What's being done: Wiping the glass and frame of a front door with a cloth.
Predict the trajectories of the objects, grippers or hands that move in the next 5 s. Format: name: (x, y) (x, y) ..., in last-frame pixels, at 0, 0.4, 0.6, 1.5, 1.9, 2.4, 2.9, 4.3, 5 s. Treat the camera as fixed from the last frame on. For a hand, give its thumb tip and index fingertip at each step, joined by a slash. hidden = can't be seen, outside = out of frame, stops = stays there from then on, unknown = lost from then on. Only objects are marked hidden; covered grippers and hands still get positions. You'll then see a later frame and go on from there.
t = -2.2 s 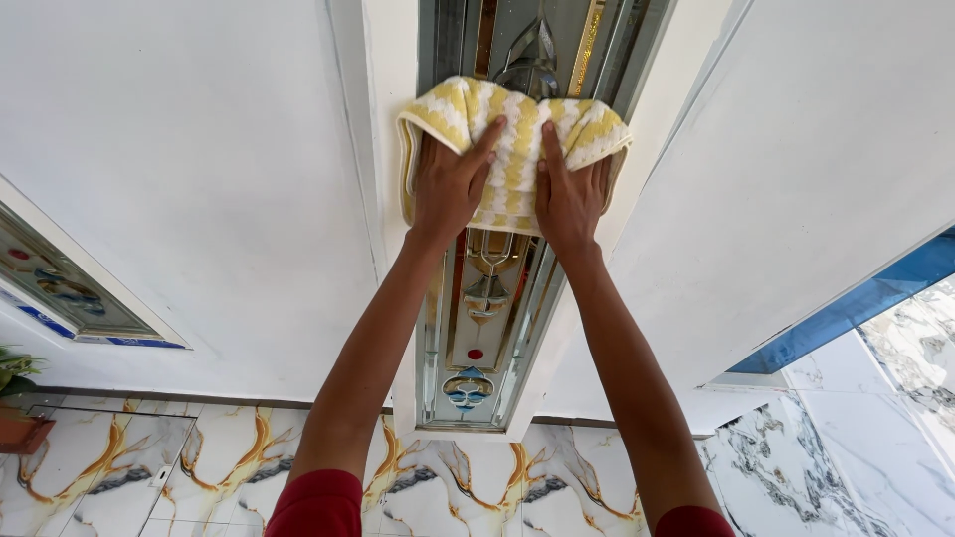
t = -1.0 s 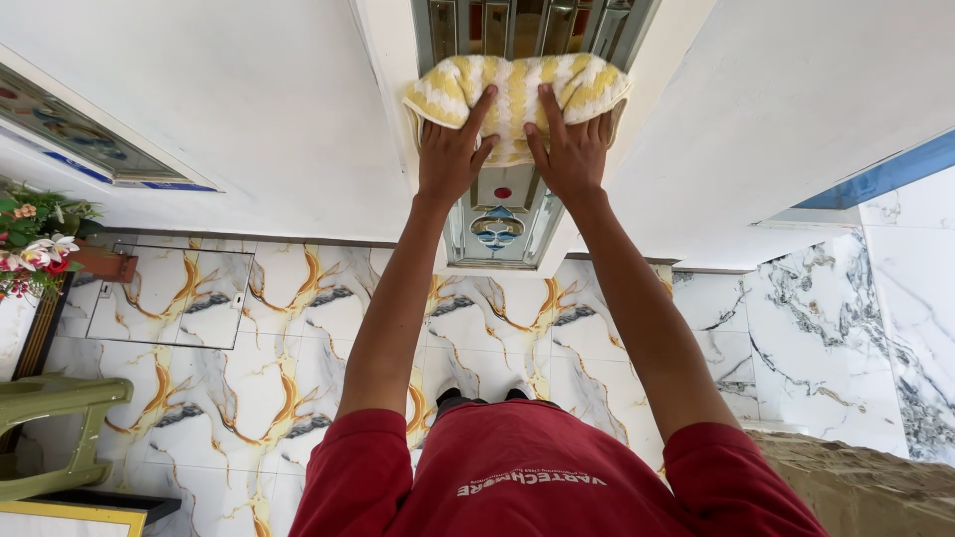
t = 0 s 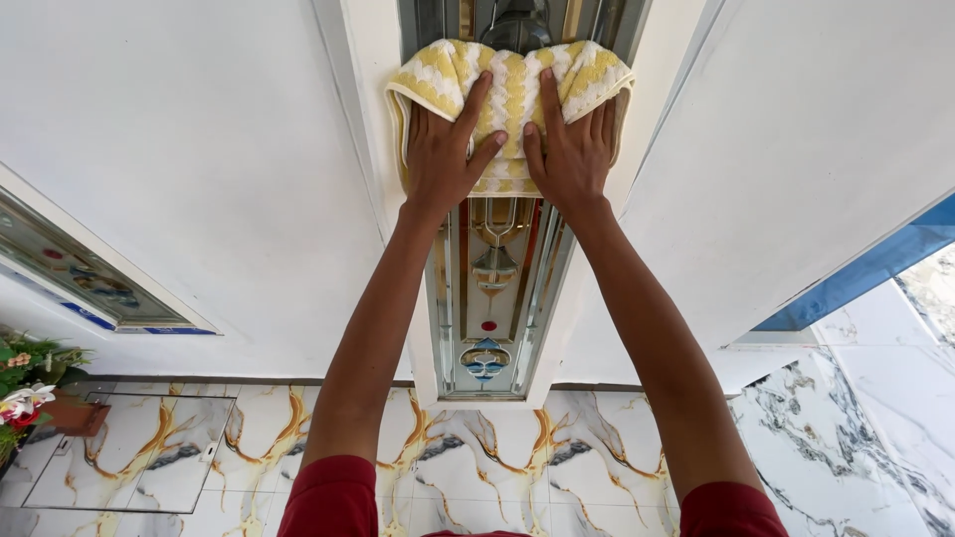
yellow and white striped cloth: (510, 119) (520, 95) (509, 145) (495, 260) (499, 232) (515, 132) (517, 107) (518, 231) (532, 92)
left hand: (506, 135)/(485, 74) (515, 120)/(488, 57) (504, 169)/(480, 114) (482, 284)/(477, 251) (485, 250)/(478, 213) (505, 141)/(490, 89) (509, 121)/(492, 67) (498, 250)/(491, 212) (522, 104)/(513, 51)
right hand: (529, 123)/(548, 70) (540, 105)/(559, 55) (526, 154)/(543, 112) (511, 277)/(515, 248) (515, 244)/(525, 210) (533, 138)/(552, 86) (534, 118)/(556, 68) (537, 241)/(552, 204) (549, 97)/(572, 45)

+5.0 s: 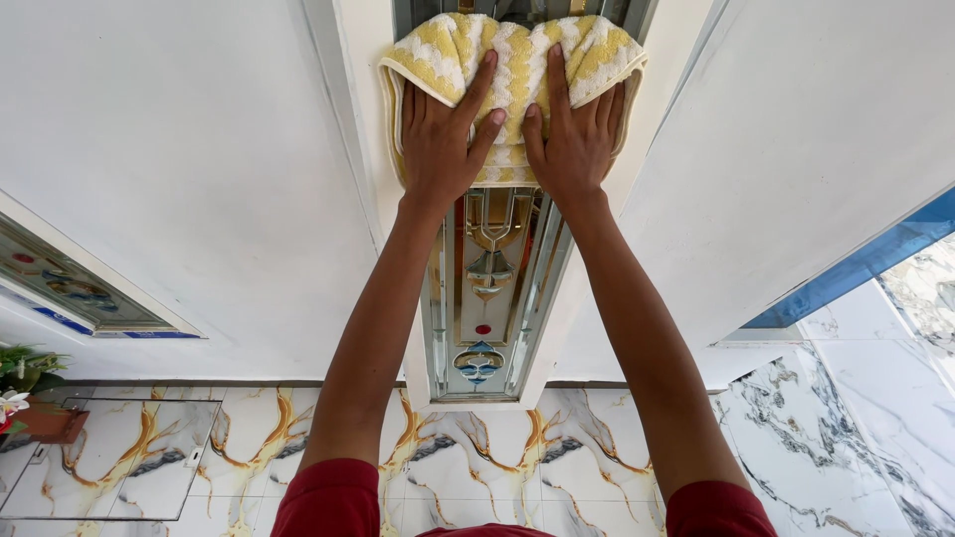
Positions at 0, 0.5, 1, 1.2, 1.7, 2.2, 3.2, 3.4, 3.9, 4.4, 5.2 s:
yellow and white striped cloth: (513, 100) (508, 181) (494, 269) (495, 292) (500, 236) (503, 106) (489, 291) (494, 300) (509, 199) (519, 128) (499, 260)
left hand: (503, 112)/(492, 56) (501, 199)/(484, 154) (485, 287)/(469, 251) (487, 311)/(473, 275) (488, 257)/(475, 213) (490, 114)/(474, 55) (476, 312)/(468, 278) (479, 323)/(473, 288) (502, 214)/(483, 161) (513, 144)/(488, 85) (486, 283)/(474, 246)
right hand: (533, 105)/(556, 51) (528, 194)/(546, 156) (509, 281)/(524, 249) (511, 308)/(524, 277) (519, 247)/(538, 206) (525, 110)/(546, 53) (505, 303)/(518, 274) (510, 315)/(522, 283) (526, 205)/(546, 157) (535, 132)/(562, 80) (517, 274)/(531, 241)

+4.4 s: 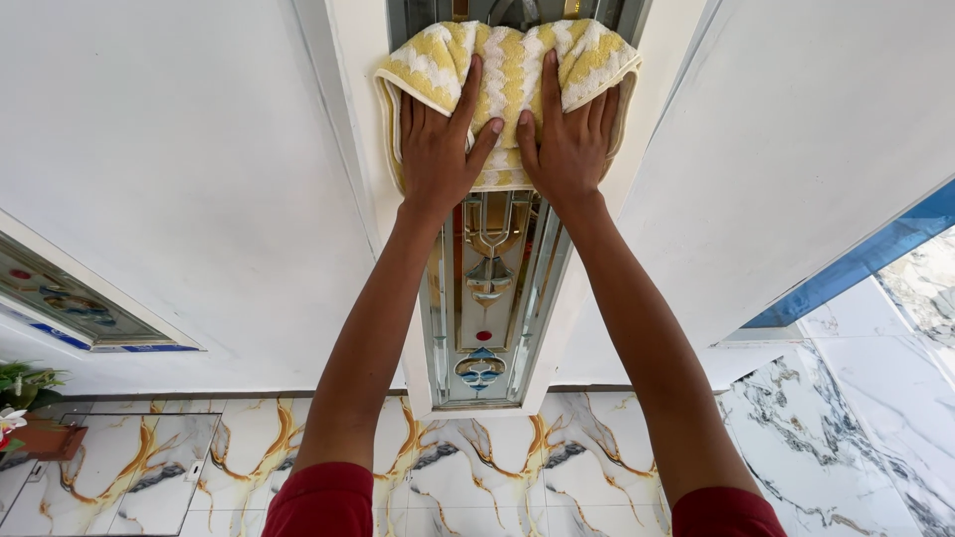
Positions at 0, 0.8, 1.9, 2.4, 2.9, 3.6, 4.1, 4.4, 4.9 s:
yellow and white striped cloth: (509, 104) (492, 241) (513, 161) (520, 117) (501, 219) (500, 284) (510, 200) (528, 125) (521, 148)
left hand: (503, 120)/(476, 60) (480, 263)/(467, 226) (484, 183)/(479, 118) (490, 140)/(484, 77) (480, 237)/(471, 194) (483, 308)/(474, 266) (498, 221)/(479, 166) (517, 139)/(499, 70) (513, 171)/(491, 111)
right hand: (525, 110)/(550, 56) (511, 255)/(524, 222) (552, 155)/(560, 111) (562, 109)/(571, 61) (534, 221)/(539, 185) (524, 294)/(533, 260) (532, 204)/(556, 158) (554, 127)/(586, 67) (548, 155)/(572, 106)

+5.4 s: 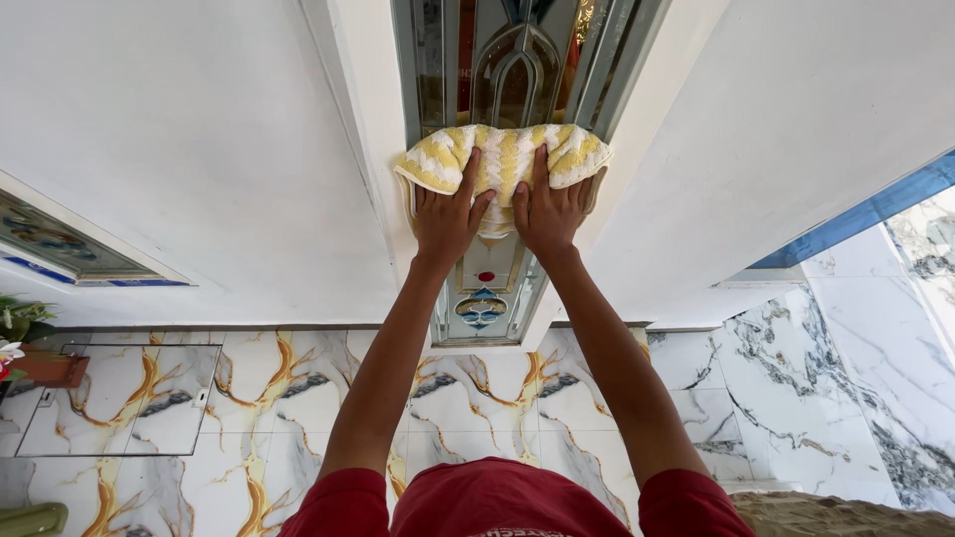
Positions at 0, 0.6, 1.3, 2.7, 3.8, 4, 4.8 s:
yellow and white striped cloth: (503, 173) (483, 246) (504, 107) (484, 218) (543, 2) (537, 1) (523, 198)
left hand: (494, 194)/(475, 149) (466, 265)/(461, 230) (493, 122)/(474, 63) (471, 239)/(463, 203) (517, 3)/outside (512, 10)/outside (504, 215)/(500, 176)
right hand: (521, 183)/(542, 146) (499, 258)/(510, 226) (526, 113)/(554, 59) (499, 229)/(511, 198) (568, 12)/outside (562, 13)/outside (548, 221)/(563, 179)

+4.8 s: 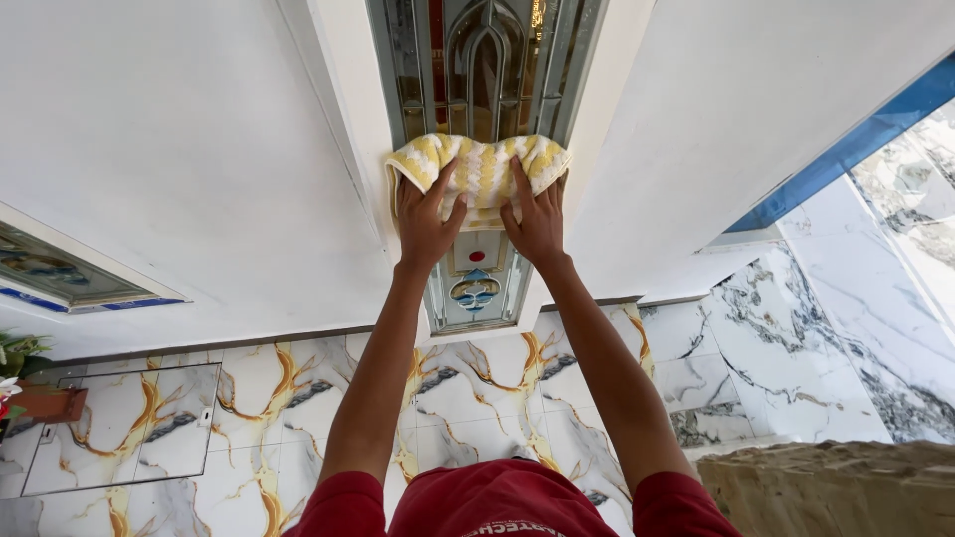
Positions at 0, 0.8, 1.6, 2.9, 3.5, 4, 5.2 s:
yellow and white striped cloth: (479, 179) (643, 404) (744, 448) (769, 464) (796, 454) (796, 435) (450, 264)
left hand: (463, 197)/(454, 159) (590, 362)/(595, 341) (677, 396)/(677, 379) (705, 404)/(711, 393) (732, 399)/(737, 380) (731, 384)/(743, 376) (398, 271)/(401, 254)
right hand: (505, 200)/(516, 158) (722, 447)/(736, 436) (834, 499)/(843, 486) outside/(887, 525) (945, 530)/(937, 511) (932, 504)/(934, 484) (515, 255)/(511, 236)

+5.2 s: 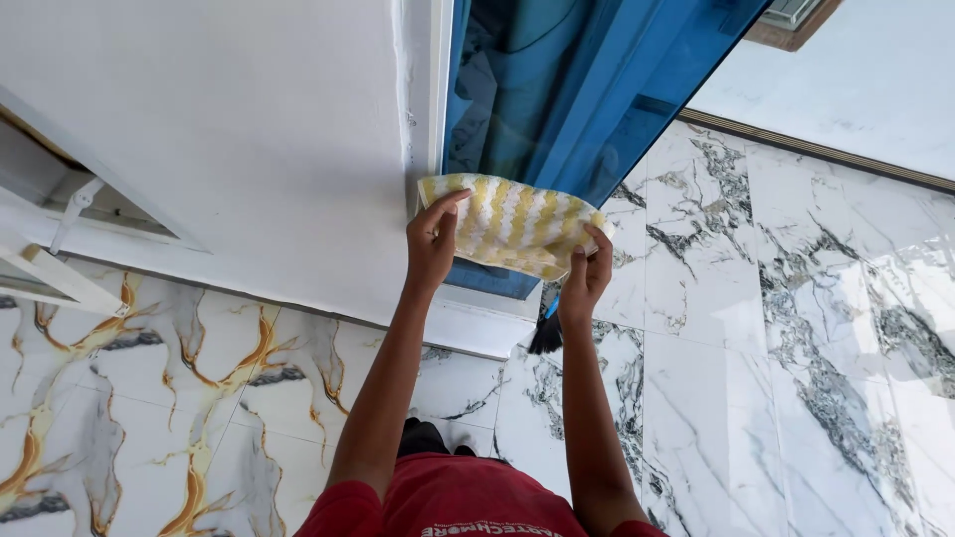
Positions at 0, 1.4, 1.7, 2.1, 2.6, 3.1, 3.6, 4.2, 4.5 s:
yellow and white striped cloth: (510, 225) outside (620, 2) (537, 124) (503, 176) (559, 118) outside (623, 30) (570, 113)
left hand: (455, 207)/(467, 190) outside (596, 16)/outside (514, 136)/(513, 98) (480, 193)/(478, 157) (530, 127)/(530, 86) outside (598, 50)/outside (547, 127)/(547, 84)
right hand: (580, 248)/(587, 226) outside (633, 38)/outside (548, 144)/(571, 118) (517, 200)/(533, 172) (571, 136)/(600, 109) outside (640, 60)/(677, 27) (583, 136)/(611, 112)

